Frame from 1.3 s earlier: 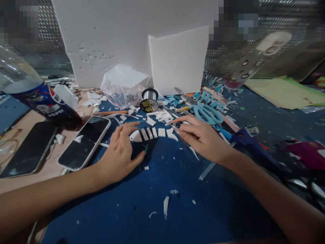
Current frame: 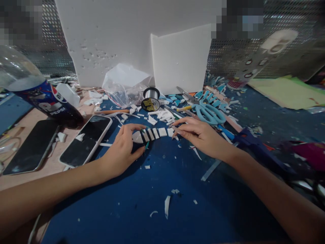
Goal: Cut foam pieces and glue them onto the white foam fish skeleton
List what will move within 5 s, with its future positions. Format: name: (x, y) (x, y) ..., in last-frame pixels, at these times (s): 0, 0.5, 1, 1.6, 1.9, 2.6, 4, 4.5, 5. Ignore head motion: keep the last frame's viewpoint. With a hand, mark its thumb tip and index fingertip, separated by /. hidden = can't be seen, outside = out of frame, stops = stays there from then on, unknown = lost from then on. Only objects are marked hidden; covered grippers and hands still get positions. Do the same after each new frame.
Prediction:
short piece of clear fishing line: hidden hidden hidden hidden hidden (154, 132) (145, 140) (150, 140) (150, 139)
left hand: (143, 145)/(141, 133) (153, 145)/(153, 129) (158, 138)/(158, 128) (157, 138)/(156, 128) (154, 134)/(152, 125) (134, 141)/(132, 148) (137, 143)/(135, 151) (138, 144)/(134, 147) (136, 143)/(136, 143)
right hand: (178, 131)/(173, 138) (179, 129)/(174, 137) (179, 128)/(175, 137) (180, 127)/(175, 135) (180, 128)/(175, 134) (172, 127)/(172, 135) (148, 141)/(151, 147) (157, 134)/(156, 145) (157, 135)/(155, 145)

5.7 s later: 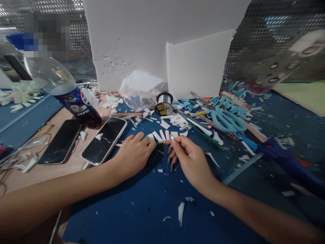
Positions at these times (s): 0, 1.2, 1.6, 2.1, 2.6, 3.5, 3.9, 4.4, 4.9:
left hand: (147, 148)/(150, 148) (156, 141)/(151, 153) (156, 141)/(151, 153) (156, 141)/(152, 154) (156, 141)/(153, 154) (158, 145)/(151, 157) (155, 143)/(150, 153) (154, 143)/(150, 155) (158, 152)/(152, 155)
right hand: (172, 140)/(168, 147) (172, 151)/(169, 161) (171, 152)/(168, 163) (169, 152)/(167, 163) (167, 154)/(166, 167) (164, 152)/(166, 165) (167, 151)/(159, 156) (172, 145)/(172, 162) (173, 146)/(175, 162)

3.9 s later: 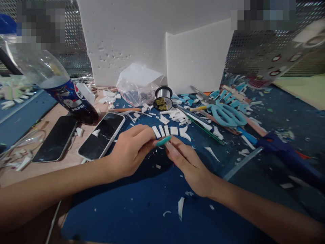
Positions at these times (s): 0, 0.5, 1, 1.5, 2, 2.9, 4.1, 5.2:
short piece of clear fishing line: (164, 142) (163, 139) (165, 141) (168, 143) (167, 137) (160, 135) (160, 138) (158, 142)
left hand: (155, 138)/(149, 148) (153, 138)/(149, 150) (158, 147)/(151, 151) (148, 156)/(149, 159) (151, 141)/(148, 148) (152, 131)/(150, 144) (157, 135)/(151, 149) (158, 137)/(150, 152)
right hand: (167, 146)/(159, 151) (172, 140)/(172, 157) (173, 141)/(176, 157) (177, 135)/(177, 150) (178, 134)/(179, 149) (171, 142)/(173, 158) (166, 144)/(169, 161) (161, 145)/(166, 161)

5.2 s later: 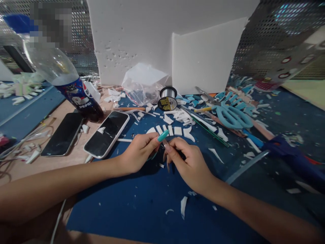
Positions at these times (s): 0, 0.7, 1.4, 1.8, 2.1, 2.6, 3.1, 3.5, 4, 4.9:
short piece of clear fishing line: (162, 141) (166, 140) (170, 147) (170, 147) (177, 142) (171, 146) (167, 136) (162, 140) (163, 141) (165, 146)
left hand: (162, 136)/(154, 151) (163, 139)/(154, 152) (169, 145)/(157, 155) (170, 148)/(158, 155) (142, 182)/(134, 191) (140, 171)/(147, 174) (157, 138)/(154, 149) (159, 138)/(157, 149) (160, 140)/(159, 151) (164, 144)/(159, 156)
right hand: (166, 144)/(170, 160) (168, 142)/(171, 157) (173, 149)/(170, 162) (171, 148)/(172, 161) (181, 134)/(178, 147) (180, 135)/(177, 148) (178, 140)/(177, 157) (169, 146)/(170, 161) (169, 147)/(170, 161) (166, 147)/(171, 162)

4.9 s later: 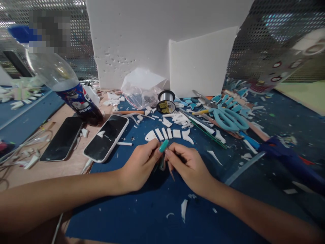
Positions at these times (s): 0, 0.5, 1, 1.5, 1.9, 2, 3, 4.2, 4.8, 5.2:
short piece of clear fishing line: (164, 149) (159, 146) (161, 143) (165, 147) (161, 142) (161, 142) (165, 154) (165, 146) (171, 143) (169, 143)
left hand: (163, 147)/(159, 159) (144, 142)/(147, 145) (145, 140)/(151, 141) (153, 148)/(153, 157) (142, 138)/(146, 140) (141, 137)/(145, 140) (159, 152)/(155, 155) (151, 152)/(150, 140) (155, 150)/(155, 151) (155, 150)/(152, 153)
right hand: (165, 150)/(171, 165) (164, 148)/(167, 163) (164, 146)/(168, 161) (170, 142)/(177, 159) (168, 144)/(172, 159) (167, 144)/(172, 159) (166, 155)/(167, 166) (176, 144)/(178, 164) (180, 139)/(179, 158) (179, 140)/(178, 158)

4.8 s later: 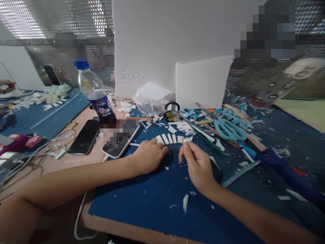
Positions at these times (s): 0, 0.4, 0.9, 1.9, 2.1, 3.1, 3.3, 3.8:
short piece of clear fishing line: (176, 146) (174, 146) (169, 147) (167, 150) (172, 148) (140, 144) stops
left hand: (161, 153)/(161, 154) (162, 152)/(159, 155) (158, 148)/(156, 158) (160, 151)/(156, 161) (143, 153)/(146, 157) (124, 156)/(132, 156) stops
right hand: (184, 143)/(183, 159) (183, 144)/(182, 158) (177, 149)/(177, 164) (173, 152)/(174, 167) (174, 150)/(172, 165) (140, 144)/(141, 158) stops

